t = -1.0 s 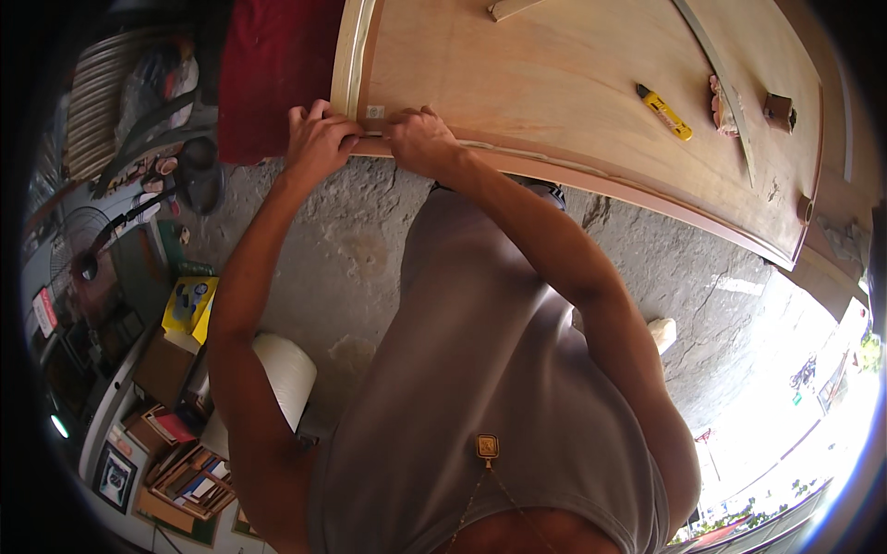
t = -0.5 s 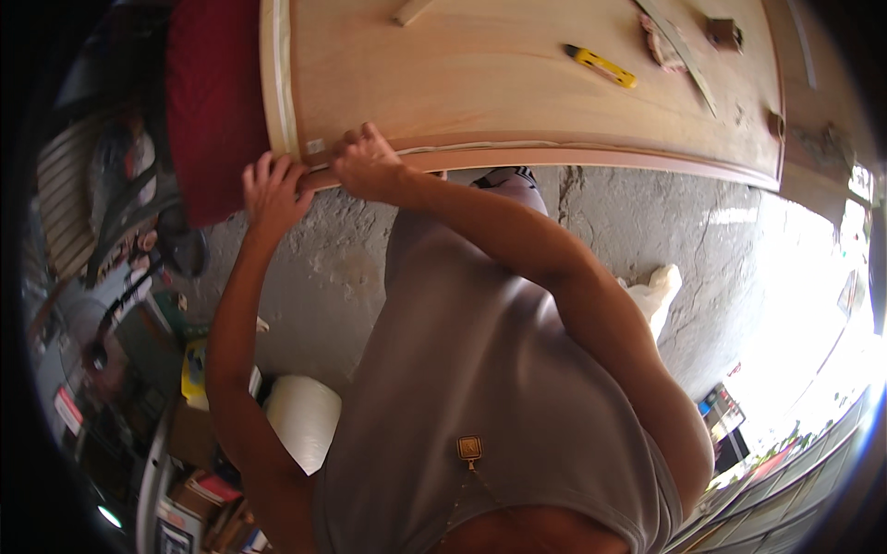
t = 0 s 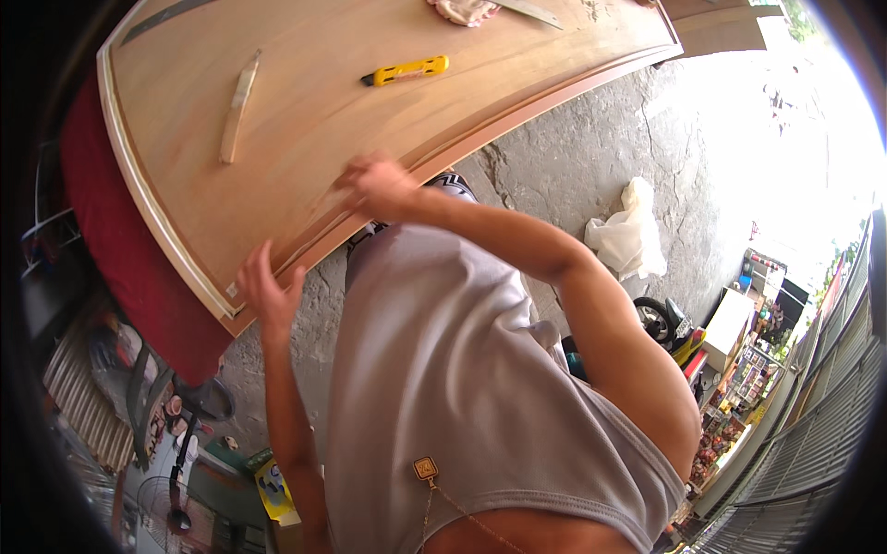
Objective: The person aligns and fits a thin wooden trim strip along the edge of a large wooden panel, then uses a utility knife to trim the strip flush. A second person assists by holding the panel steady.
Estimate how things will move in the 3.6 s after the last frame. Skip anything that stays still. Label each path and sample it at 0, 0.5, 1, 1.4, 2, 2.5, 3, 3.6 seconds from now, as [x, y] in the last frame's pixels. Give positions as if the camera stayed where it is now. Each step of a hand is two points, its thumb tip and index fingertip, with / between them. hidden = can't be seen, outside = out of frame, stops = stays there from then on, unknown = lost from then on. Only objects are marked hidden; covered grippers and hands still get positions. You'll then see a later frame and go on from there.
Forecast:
thin wooden trim strip: [496, 112] [513, 104] [520, 101] [524, 100] [543, 92] [554, 87] [572, 80] [585, 75]
left hand: [298, 267]/[268, 241] [528, 104]/[523, 90] [543, 99]/[540, 88] [568, 84]/[568, 82] [588, 83]/[586, 73] [600, 80]/[595, 67] [614, 76]/[609, 66] [619, 75]/[614, 62]
right hand: [351, 210]/[337, 193] [538, 98]/[533, 92] [554, 92]/[544, 78] [582, 80]/[577, 79] [599, 72]/[596, 69] [609, 61]/[605, 54] [618, 61]/[614, 61] [625, 59]/[621, 58]

